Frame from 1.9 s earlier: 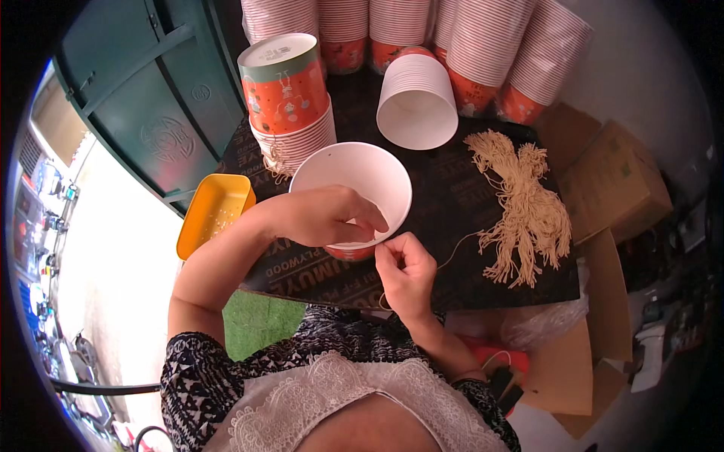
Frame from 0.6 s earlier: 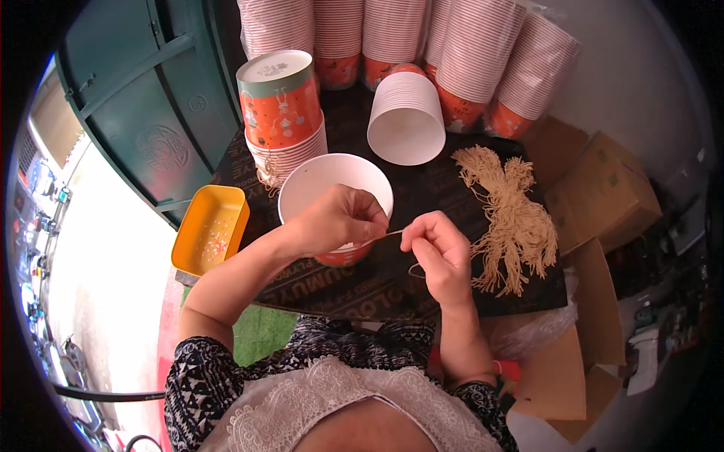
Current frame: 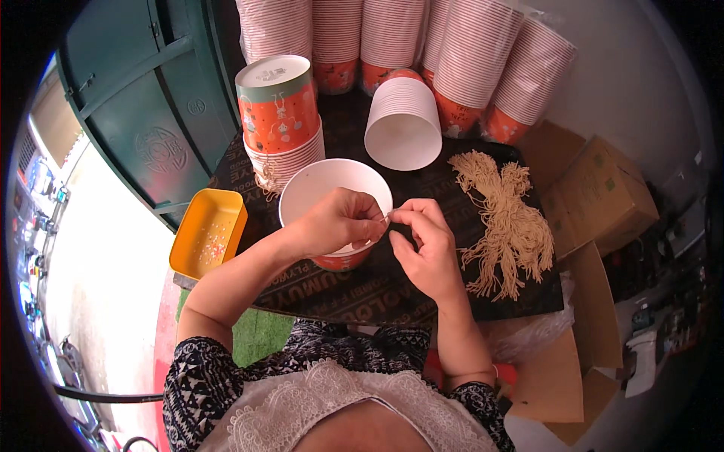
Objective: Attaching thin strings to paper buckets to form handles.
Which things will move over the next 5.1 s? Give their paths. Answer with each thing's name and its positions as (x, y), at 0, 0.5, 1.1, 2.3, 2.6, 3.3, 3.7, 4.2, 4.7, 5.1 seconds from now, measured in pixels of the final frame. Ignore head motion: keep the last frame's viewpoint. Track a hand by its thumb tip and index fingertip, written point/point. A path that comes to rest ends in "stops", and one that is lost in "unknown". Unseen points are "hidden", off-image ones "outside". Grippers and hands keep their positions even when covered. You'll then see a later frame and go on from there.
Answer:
thin beige string: (387, 218) (392, 211) (389, 223) (389, 219) (392, 226) (391, 231) (387, 234) (388, 240) (385, 233) (385, 231)
left hand: (378, 233)/(378, 234) (380, 236)/(378, 235) (382, 239)/(378, 233) (380, 241)/(374, 229) (383, 240)/(373, 231) (369, 219)/(367, 216) (373, 219)/(369, 218) (372, 241)/(370, 233) (372, 246)/(373, 237) (374, 239)/(374, 232)
right hand: (396, 233)/(393, 219) (389, 236)/(394, 231) (396, 233)/(398, 226) (391, 228)/(386, 229) (389, 232)/(393, 231) (409, 242)/(398, 238) (386, 246)/(390, 243) (400, 239)/(400, 238) (386, 232)/(387, 232) (380, 235)/(383, 235)

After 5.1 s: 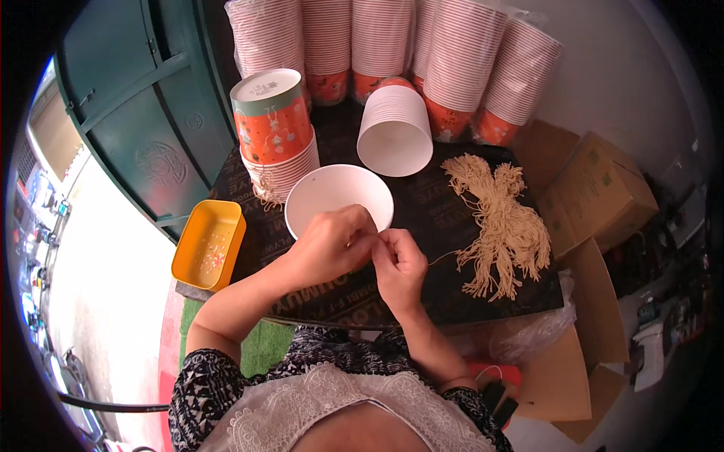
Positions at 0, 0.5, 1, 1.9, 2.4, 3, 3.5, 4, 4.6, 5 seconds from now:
orange Halloween paper bucket: (339, 206) (344, 204) (345, 204) (350, 206) (355, 211) (374, 227) (340, 223) (355, 220) stops
thin beige string: (377, 235) (375, 244) (374, 243) (385, 247) (388, 266) (439, 231) (412, 214) (402, 217) (425, 227) (409, 249)
left hand: (367, 243)/(366, 236) (369, 236)/(367, 234) (367, 236)/(368, 229) (366, 242)/(366, 237) (361, 238)/(358, 235) (306, 225)/(336, 206) (343, 272)/(334, 271) (375, 291)/(380, 269) (377, 310)/(379, 311) (378, 318)/(376, 315)
right hand: (373, 239)/(376, 239) (373, 248)/(377, 242) (379, 245)/(380, 244) (392, 249)/(394, 242) (405, 286)/(405, 282) (455, 230)/(451, 229) (444, 232)/(440, 248) (438, 237)/(432, 252) (442, 244)/(437, 259) (410, 293)/(397, 275)

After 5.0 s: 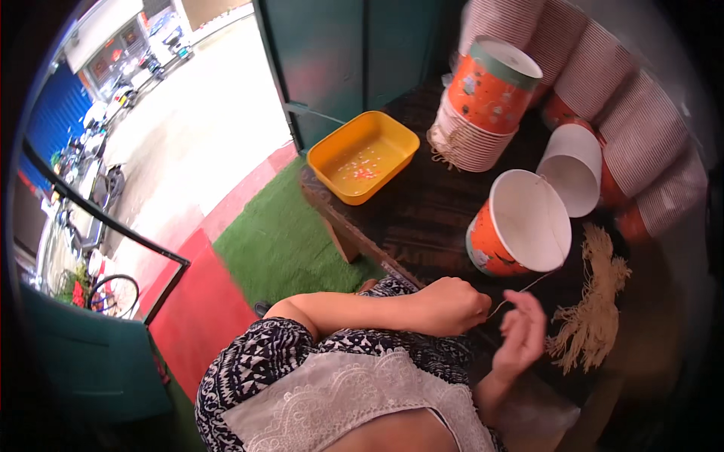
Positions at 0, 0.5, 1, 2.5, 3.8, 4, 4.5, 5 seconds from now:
thin beige string: (541, 278) (549, 264) (551, 258) (554, 264) (543, 253) (542, 253) (544, 253) (551, 253)
left hand: (477, 320)/(475, 316) (490, 305)/(491, 300) (482, 246)/(496, 237) (516, 288)/(490, 308) (520, 237)/(517, 233) (521, 239)/(518, 234) (516, 265)/(527, 259) (522, 264)/(524, 263)
right hand: (521, 315)/(522, 293) (495, 308)/(502, 309) (517, 297)/(524, 301) (501, 306)/(511, 308) (521, 285)/(523, 290) (517, 284)/(521, 288) (519, 276)/(524, 278) (517, 280)/(524, 278)

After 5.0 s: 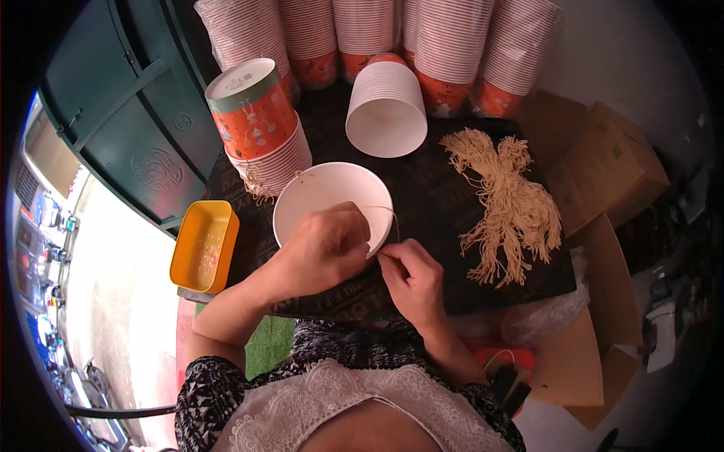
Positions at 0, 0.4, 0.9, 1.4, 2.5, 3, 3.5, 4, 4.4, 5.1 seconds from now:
orange Halloween paper bucket: (334, 209) (334, 207) (341, 203) (345, 203) (342, 204) (342, 203) (347, 202) stops
left hand: (361, 248)/(362, 245) (378, 249)/(376, 251) (382, 242)/(378, 242) (377, 244)/(377, 235) (381, 245)/(377, 237) (373, 238)/(373, 232) (375, 239)/(370, 232) (363, 223)/(360, 221) (365, 241)/(361, 237) (375, 247)/(372, 239)
right hand: (382, 257)/(386, 251) (393, 249)/(394, 240) (407, 239)/(397, 239) (393, 246)/(391, 231) (396, 230)/(397, 224) (395, 231)/(390, 216) (394, 236)/(398, 232) (398, 258)/(399, 255) (395, 236)/(397, 233) (387, 244)/(388, 243)

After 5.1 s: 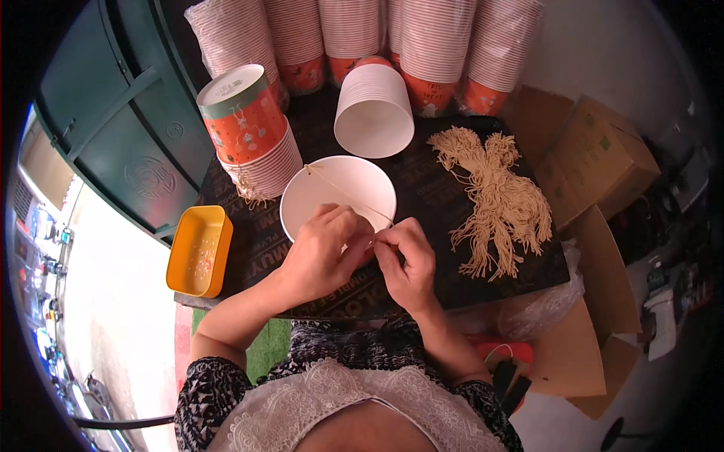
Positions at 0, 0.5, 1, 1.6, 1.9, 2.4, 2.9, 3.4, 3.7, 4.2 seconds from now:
orange Halloween paper bucket: (338, 203) (339, 202) (344, 203) (355, 211) (365, 207) (354, 204) (320, 176) (239, 189) (153, 133) (208, 75)
thin beige string: (377, 212) (380, 213) (387, 215) (377, 262) (388, 218) (381, 189) (393, 215) (283, 262) (138, 224) (200, 150)
left hand: (366, 244)/(362, 236) (360, 243)/(362, 236) (360, 244)/(359, 242) (345, 244)/(349, 245) (324, 224)/(320, 207) (295, 210)/(297, 213) (289, 281)/(228, 192) (192, 245)/(138, 205) (126, 145)/(76, 115) (181, 64)/(151, 26)
right hand: (378, 241)/(378, 239) (377, 241)/(376, 240) (380, 247)/(385, 239) (388, 273)/(399, 270) (376, 273)/(386, 269) (378, 248)/(381, 227) (382, 226)/(375, 231) (312, 269)/(312, 237) (384, 250)/(375, 237) (398, 250)/(387, 252)

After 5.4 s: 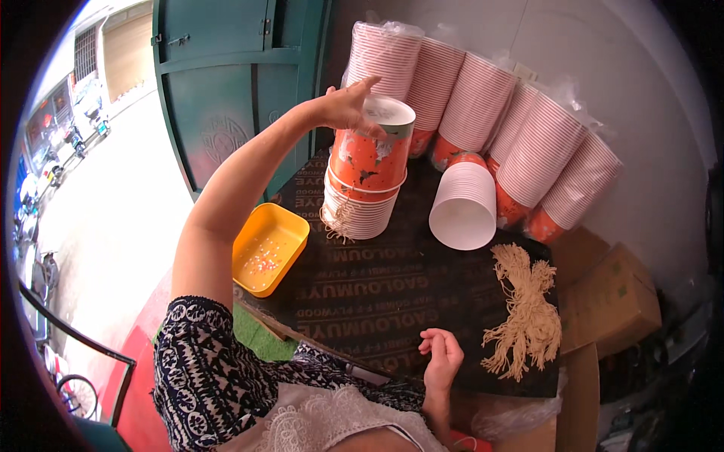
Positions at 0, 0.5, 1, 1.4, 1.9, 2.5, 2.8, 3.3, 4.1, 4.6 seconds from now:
orange Halloween paper bucket: (463, 223) (463, 223) (463, 223) (463, 223) (463, 223) (457, 222) (459, 223) (463, 243) (423, 286) (427, 287)
left hand: (382, 140)/(373, 76) (380, 147)/(377, 82) (378, 149)/(375, 85) (376, 152)/(375, 90) (374, 137)/(369, 106) (428, 219)/(418, 215) (430, 209)/(422, 209) (430, 254)/(430, 234) (418, 322)/(442, 271) (421, 322)/(426, 301)
right hand: (438, 334)/(427, 333) (437, 336)/(427, 334) (437, 336)/(426, 334) (437, 335)/(426, 333) (453, 329)/(446, 325) (480, 231)/(489, 235) (485, 233)/(490, 238) (489, 260)/(493, 244) (451, 324)/(437, 317) (433, 326)/(433, 314)

